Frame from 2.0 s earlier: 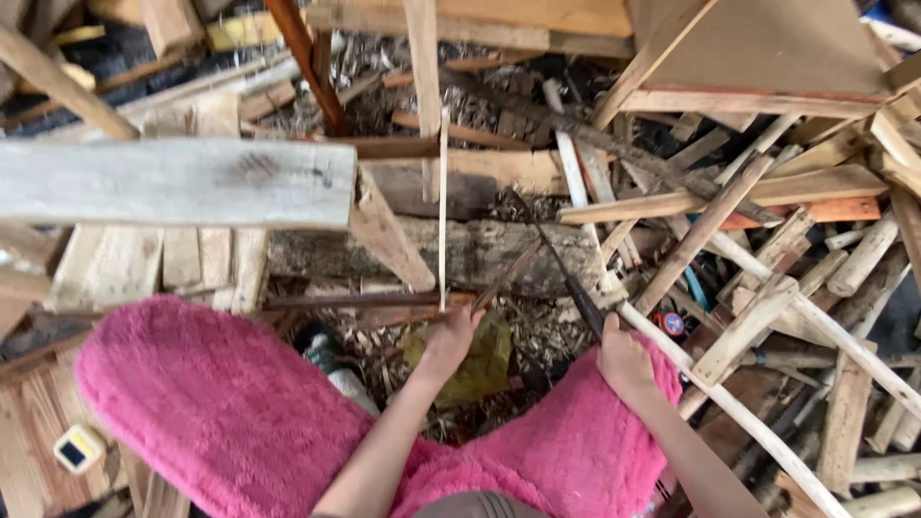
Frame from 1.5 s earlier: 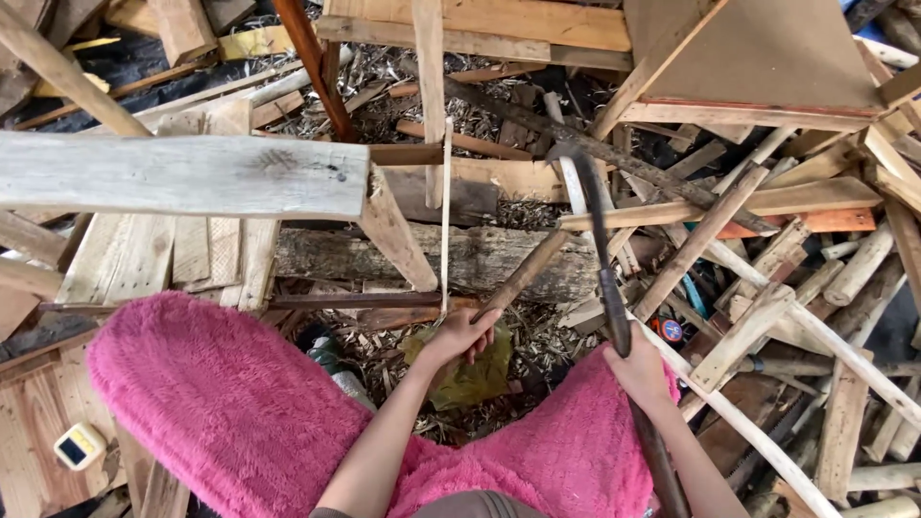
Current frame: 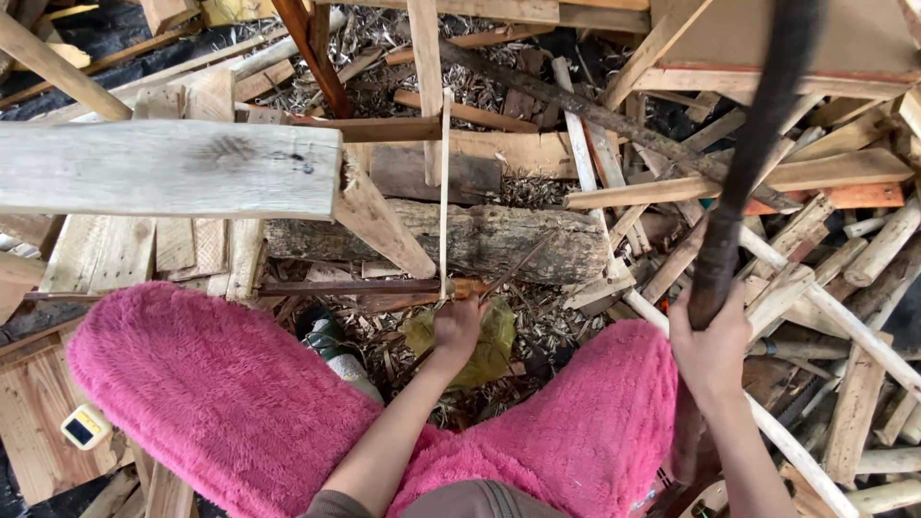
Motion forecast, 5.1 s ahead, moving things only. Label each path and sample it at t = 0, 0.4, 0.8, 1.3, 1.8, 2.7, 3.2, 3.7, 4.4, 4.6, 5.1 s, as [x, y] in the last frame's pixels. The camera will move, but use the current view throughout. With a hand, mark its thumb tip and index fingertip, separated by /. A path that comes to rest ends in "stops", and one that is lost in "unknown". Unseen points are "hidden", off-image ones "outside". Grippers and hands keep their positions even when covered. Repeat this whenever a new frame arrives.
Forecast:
dark hooked machete with long handle: [719, 245] [598, 292] [706, 239] [597, 296] [739, 247] [614, 286] [602, 294] [670, 273] [613, 295] [715, 238] [592, 290]
left hand: [496, 309]/[479, 309] [483, 309]/[479, 294] [465, 298]/[469, 295] [487, 316]/[488, 303] [490, 316]/[487, 305] [504, 303]/[491, 309] [495, 295]/[480, 323] [461, 304]/[482, 285] [483, 298]/[471, 309] [459, 316]/[487, 304] [477, 305]/[480, 296]
right hand: [671, 296]/[698, 288] [608, 345]/[617, 325] [665, 293]/[694, 271] [607, 339]/[614, 320] [676, 296]/[707, 279] [626, 335]/[626, 323] [612, 344]/[621, 320] [646, 305]/[662, 293] [619, 340]/[632, 326] [681, 295]/[708, 286] [612, 345]/[611, 330]

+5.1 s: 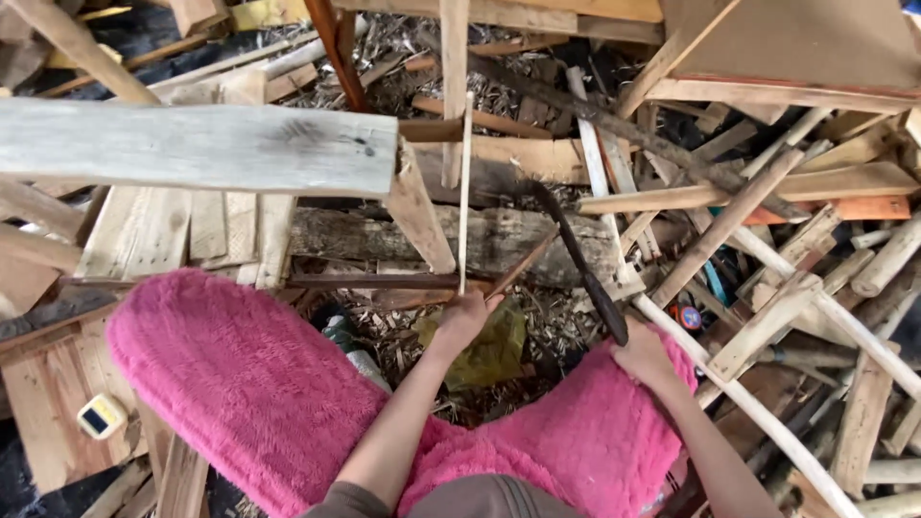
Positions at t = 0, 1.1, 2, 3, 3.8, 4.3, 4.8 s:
dark hooked machete with long handle: [594, 291] [630, 290] [714, 238] [596, 283] [598, 299] [646, 286] [594, 296]
left hand: [482, 302]/[485, 293] [506, 296]/[501, 318] [503, 298]/[487, 325] [502, 288]/[476, 308] [488, 293]/[497, 267] [495, 291]/[478, 314] [500, 299]/[475, 311]
right hand: [613, 345]/[613, 331] [635, 345]/[647, 331] [671, 295]/[682, 288] [611, 337]/[623, 328] [604, 349]/[618, 338] [639, 328]/[658, 322] [602, 344]/[611, 333]

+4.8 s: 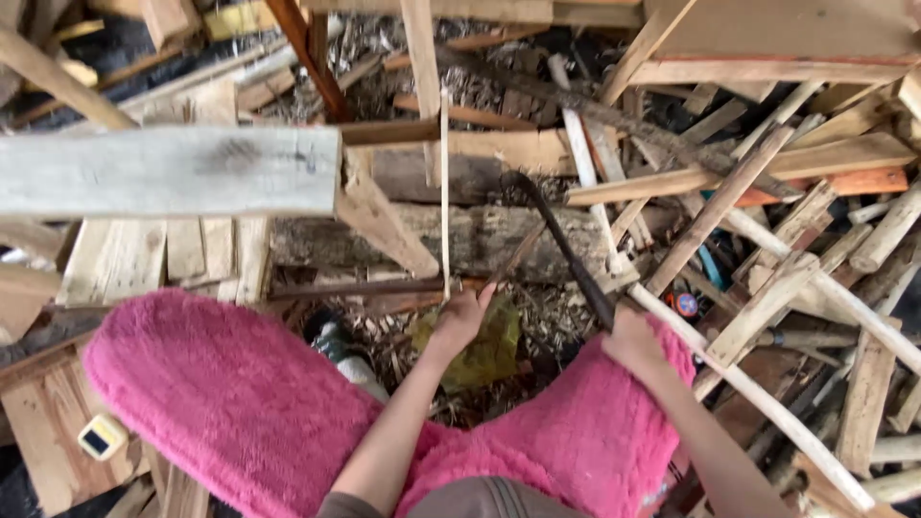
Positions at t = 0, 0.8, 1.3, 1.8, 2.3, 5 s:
dark hooked machete with long handle: [590, 288] [586, 283] [596, 288] [676, 242] [597, 293] [567, 302]
brown wooden slat: [498, 276] [502, 271] [491, 293] [500, 286] [506, 286] [685, 266]
left hand: [495, 295]/[470, 308] [494, 286]/[480, 317] [491, 283]/[492, 296] [503, 296]/[493, 305] [511, 300]/[496, 298] [705, 310]/[697, 246]
right hand: [600, 336]/[609, 325] [599, 330]/[607, 317] [602, 337]/[604, 335] [651, 291]/[683, 290] [603, 333]/[615, 322] [781, 339]/[752, 379]

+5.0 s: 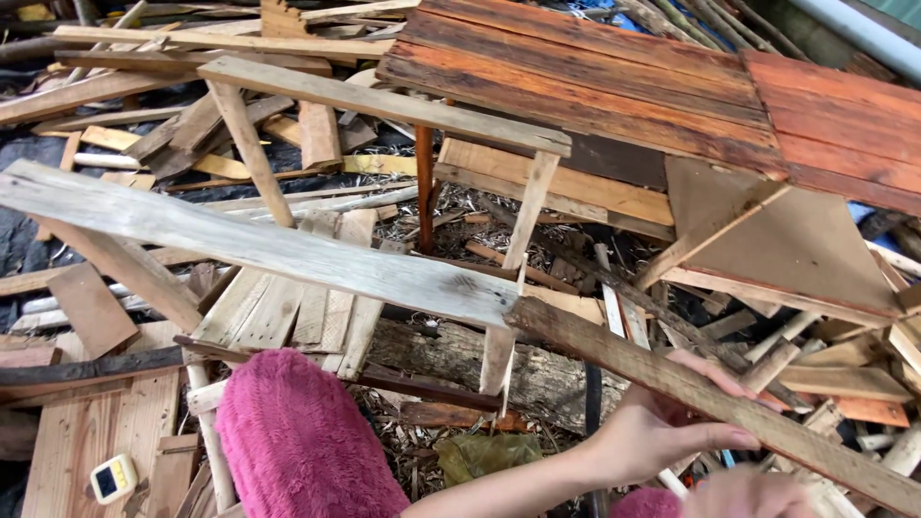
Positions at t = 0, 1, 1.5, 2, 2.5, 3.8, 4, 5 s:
brown wooden slat: [719, 406] [758, 373] [719, 345] [707, 335] [690, 343] [689, 363] [690, 363] [705, 362]
left hand: [734, 444]/[729, 392] [643, 449]/[654, 440] [494, 333]/[510, 254] [536, 349]/[517, 270] [544, 352]/[524, 274] [550, 350]/[528, 271] [554, 350]/[533, 273] [563, 356]/[537, 272]
right hand: [786, 494]/outside outside/[889, 376] [852, 347]/[815, 333] [832, 323]/[827, 311] [723, 361]/[673, 296] [704, 363]/[697, 377] [704, 362]/[683, 361] [723, 351]/[681, 350]

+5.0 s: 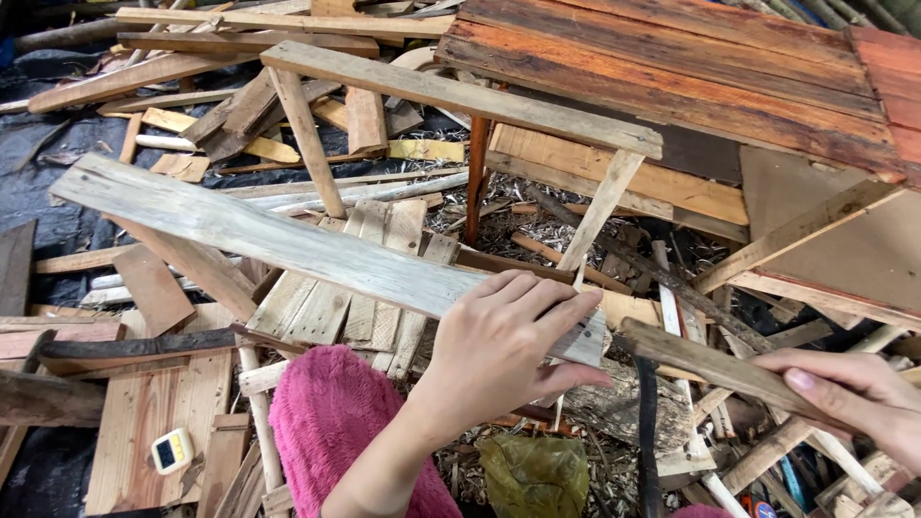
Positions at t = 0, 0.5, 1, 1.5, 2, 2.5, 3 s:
brown wooden slat: [770, 386] [766, 386] [767, 399] [762, 402] [774, 402] stops
left hand: [617, 382]/[592, 286] [613, 386]/[588, 285] [638, 377]/[606, 307] [635, 403]/[604, 280] [623, 392]/[599, 264] [599, 387]/[644, 309] [584, 375]/[627, 339]
right hand: [794, 376]/[741, 369] [776, 375]/[736, 361] [778, 395]/[727, 359] [765, 445]/[726, 378] [786, 450]/[758, 373] [782, 444]/[745, 368] [803, 439]/[738, 365]

